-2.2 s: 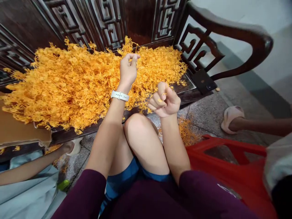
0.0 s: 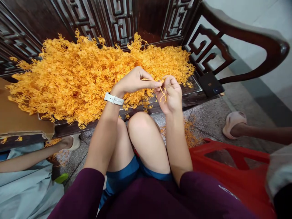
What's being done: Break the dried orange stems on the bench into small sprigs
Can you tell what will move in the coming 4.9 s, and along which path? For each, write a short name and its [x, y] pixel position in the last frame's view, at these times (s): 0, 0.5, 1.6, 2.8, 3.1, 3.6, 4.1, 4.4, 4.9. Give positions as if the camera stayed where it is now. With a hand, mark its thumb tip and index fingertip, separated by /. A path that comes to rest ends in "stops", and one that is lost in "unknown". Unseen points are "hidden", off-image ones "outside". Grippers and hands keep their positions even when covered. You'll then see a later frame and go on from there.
branching dried orange stem: [161, 89] [158, 91] [140, 44] [159, 73] [155, 80] [134, 64] [136, 51] [135, 51] [148, 59]
left hand: [162, 86]/[153, 90] [164, 92]/[155, 95] [131, 42]/[136, 49] [166, 89]/[163, 74] [164, 82]/[159, 77] [149, 64]/[142, 59] [148, 62]/[142, 57] [150, 62]/[145, 57] [164, 73]/[157, 63]
right hand: [166, 75]/[165, 80] [164, 77]/[162, 83] [162, 113]/[157, 111] [168, 75]/[167, 80] [161, 80]/[163, 85] [197, 101]/[185, 103] [185, 72]/[166, 76] [164, 76]/[158, 78] [166, 77]/[165, 78]

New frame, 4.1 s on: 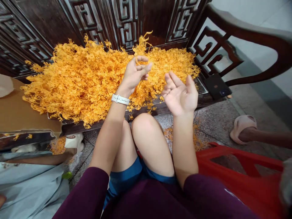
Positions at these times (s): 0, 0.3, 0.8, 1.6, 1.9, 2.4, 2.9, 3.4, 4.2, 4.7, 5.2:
branching dried orange stem: [142, 55] [141, 54] [153, 62] [128, 60] [126, 57] [140, 57] [151, 64] [155, 68] [151, 65] [159, 75] [156, 69]
left hand: [154, 65]/[148, 60] [156, 65]/[151, 60] [169, 76]/[162, 66] [139, 55]/[133, 56] [140, 55]/[134, 54] [146, 63]/[150, 61] [155, 69]/[159, 68] [158, 62]/[161, 67] [155, 65]/[158, 72] [172, 80]/[166, 77] [165, 67]/[160, 74]
right hand: [190, 75]/[171, 78] [169, 79]/[163, 80] [171, 79]/[170, 80] [145, 99]/[145, 95] [152, 90]/[154, 85] [167, 69]/[160, 72] [161, 72]/[160, 71] [159, 73]/[160, 70] [166, 71]/[168, 68] [170, 72]/[171, 73] [168, 73]/[167, 75]

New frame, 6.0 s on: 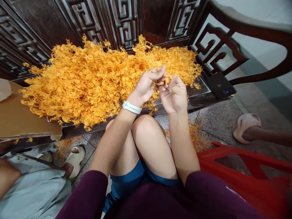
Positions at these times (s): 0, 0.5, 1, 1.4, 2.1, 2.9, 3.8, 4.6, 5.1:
branching dried orange stem: [159, 82] [141, 61] [159, 103] [161, 104] [163, 102] [154, 102] [131, 72] hidden hidden
left hand: [161, 65]/[161, 72] [156, 58]/[151, 68] [169, 94]/[160, 97] [181, 88]/[164, 97] [185, 88]/[167, 95] [173, 65]/[163, 80] [123, 50]/[130, 54] [132, 61]/[137, 65] [146, 81]/[146, 82]
right hand: [171, 74]/[175, 79] [171, 89]/[169, 89] [179, 71]/[169, 76] [185, 70]/[174, 88] [193, 72]/[178, 90] [206, 74]/[189, 97] [155, 97]/[150, 101] [193, 130]/[202, 136] [169, 114]/[169, 114]

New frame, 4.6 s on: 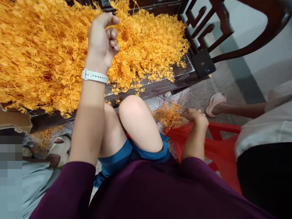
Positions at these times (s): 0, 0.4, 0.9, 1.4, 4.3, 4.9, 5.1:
left hand: [108, 17]/[115, 22] [130, 52]/[130, 54] [121, 48]/[114, 45] [114, 33]/[108, 34] outside/[121, 5] outside/[95, 20] outside/[97, 23]
right hand: [176, 108]/[183, 112] [155, 92]/[155, 93] [137, 73]/[138, 74] [141, 64]/[144, 66] outside [126, 32]/[118, 33] [133, 35]/[125, 36]

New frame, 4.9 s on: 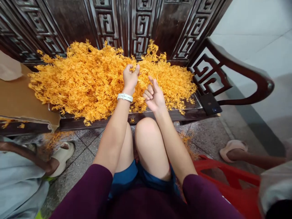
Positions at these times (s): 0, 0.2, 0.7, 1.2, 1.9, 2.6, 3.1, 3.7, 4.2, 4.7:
branching dried orange stem: [150, 61] [155, 63] [146, 71] [144, 77] [161, 73] [164, 83] [160, 91] [154, 79] [146, 78] [131, 72]
left hand: [142, 58]/[135, 68] [140, 58]/[135, 69] [145, 65]/[141, 62] [144, 55]/[141, 55] [163, 77]/[155, 72] [170, 83]/[163, 90] [164, 88]/[167, 81] [164, 81]/[161, 82] [156, 67]/[151, 74] [136, 59]/[138, 65]
right hand: [154, 78]/[149, 78] [158, 80]/[153, 80] [154, 85]/[150, 86] [152, 85]/[152, 84] [160, 82]/[157, 90] [163, 83]/[161, 95] [156, 84]/[152, 93] [165, 80]/[164, 81] [153, 87]/[160, 87] [148, 118]/[142, 111]

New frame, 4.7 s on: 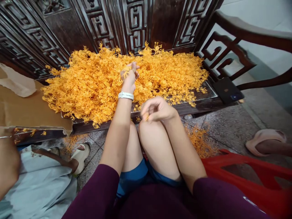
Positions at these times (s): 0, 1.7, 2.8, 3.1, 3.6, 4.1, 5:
branching dried orange stem: [129, 71] [121, 72] [137, 74] [131, 69] [132, 70] [144, 73] [147, 79]
left hand: [132, 56]/[135, 62] [127, 64]/[127, 66] [152, 65]/[146, 72] [135, 62]/[135, 67] [143, 63]/[143, 68] [156, 67]/[154, 73] [156, 78]/[152, 79]
right hand: [148, 117]/[142, 110] [153, 95]/[153, 101] [160, 84]/[161, 89] [142, 125]/[143, 123] [172, 80]/[162, 83] [159, 86]/[158, 89] [174, 78]/[169, 83]

